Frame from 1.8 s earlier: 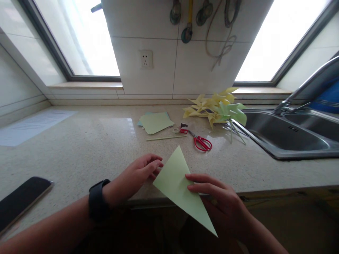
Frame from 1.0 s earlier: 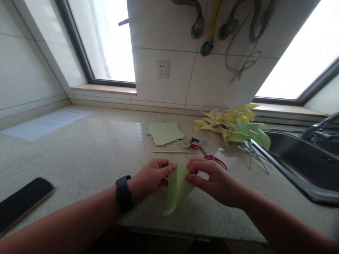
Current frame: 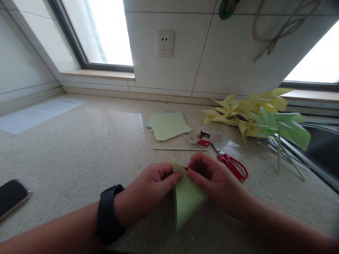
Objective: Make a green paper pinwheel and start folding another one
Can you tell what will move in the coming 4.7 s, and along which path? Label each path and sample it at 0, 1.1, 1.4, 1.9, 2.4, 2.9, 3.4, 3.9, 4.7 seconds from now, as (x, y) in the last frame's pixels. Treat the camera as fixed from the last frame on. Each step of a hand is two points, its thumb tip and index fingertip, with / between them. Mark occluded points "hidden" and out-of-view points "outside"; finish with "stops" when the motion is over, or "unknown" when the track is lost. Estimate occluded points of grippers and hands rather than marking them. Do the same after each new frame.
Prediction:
green paper folded into a triangle: (186, 196) (189, 219) (188, 219) (189, 218) (188, 218) (185, 206) (172, 182) (173, 207) (176, 187)
left hand: (185, 176)/(184, 187) (191, 191)/(189, 205) (190, 191)/(186, 206) (189, 190)/(182, 206) (189, 191)/(185, 207) (185, 180)/(186, 193) (173, 157)/(179, 159) (177, 162)/(179, 159) (173, 160)/(170, 153)
right hand: (185, 172)/(188, 172) (186, 178)/(191, 185) (186, 178)/(191, 185) (186, 178)/(190, 184) (186, 178)/(189, 184) (193, 170)/(193, 175) (193, 198)/(189, 184) (191, 195)/(187, 191) (193, 188)/(188, 186)

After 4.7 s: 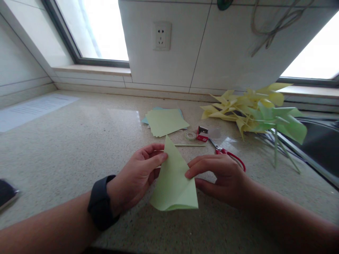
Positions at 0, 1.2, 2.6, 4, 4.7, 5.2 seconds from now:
green paper folded into a triangle: (174, 182) (175, 172) (178, 170) (181, 167) (185, 165) (186, 166)
left hand: (171, 155)/(167, 148) (170, 152)/(173, 155) (169, 152)/(173, 162) (166, 152)/(171, 161) (166, 154)/(168, 151) (165, 154)/(167, 153)
right hand: (190, 183)/(185, 181) (185, 164)/(188, 163) (187, 160)/(186, 166) (192, 156)/(195, 171) (196, 157)/(196, 164) (197, 156)/(197, 164)

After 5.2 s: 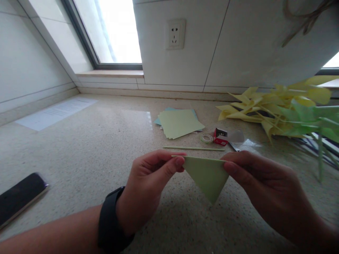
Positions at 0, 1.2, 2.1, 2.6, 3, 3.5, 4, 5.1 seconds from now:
green paper folded into a triangle: (208, 175) (201, 159) (191, 152) (190, 151) (190, 151) (203, 170) (208, 171) (211, 187)
left hand: (183, 159)/(185, 158) (177, 146)/(176, 147) (171, 140)/(171, 141) (169, 139)/(170, 138) (168, 138)/(168, 140) (179, 153)/(179, 154) (181, 157)/(182, 160) (193, 193)/(199, 192)
right hand: (221, 164)/(220, 173) (206, 167)/(205, 179) (200, 176)/(198, 174) (201, 181)/(199, 175) (202, 185)/(201, 176) (212, 160)/(209, 168) (217, 157)/(219, 171) (206, 169)/(212, 170)

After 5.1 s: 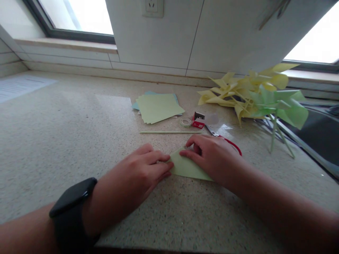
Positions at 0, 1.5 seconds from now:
left hand: (168, 174)/(175, 172) (167, 191)/(169, 165)
right hand: (183, 151)/(189, 151) (191, 218)/(200, 173)

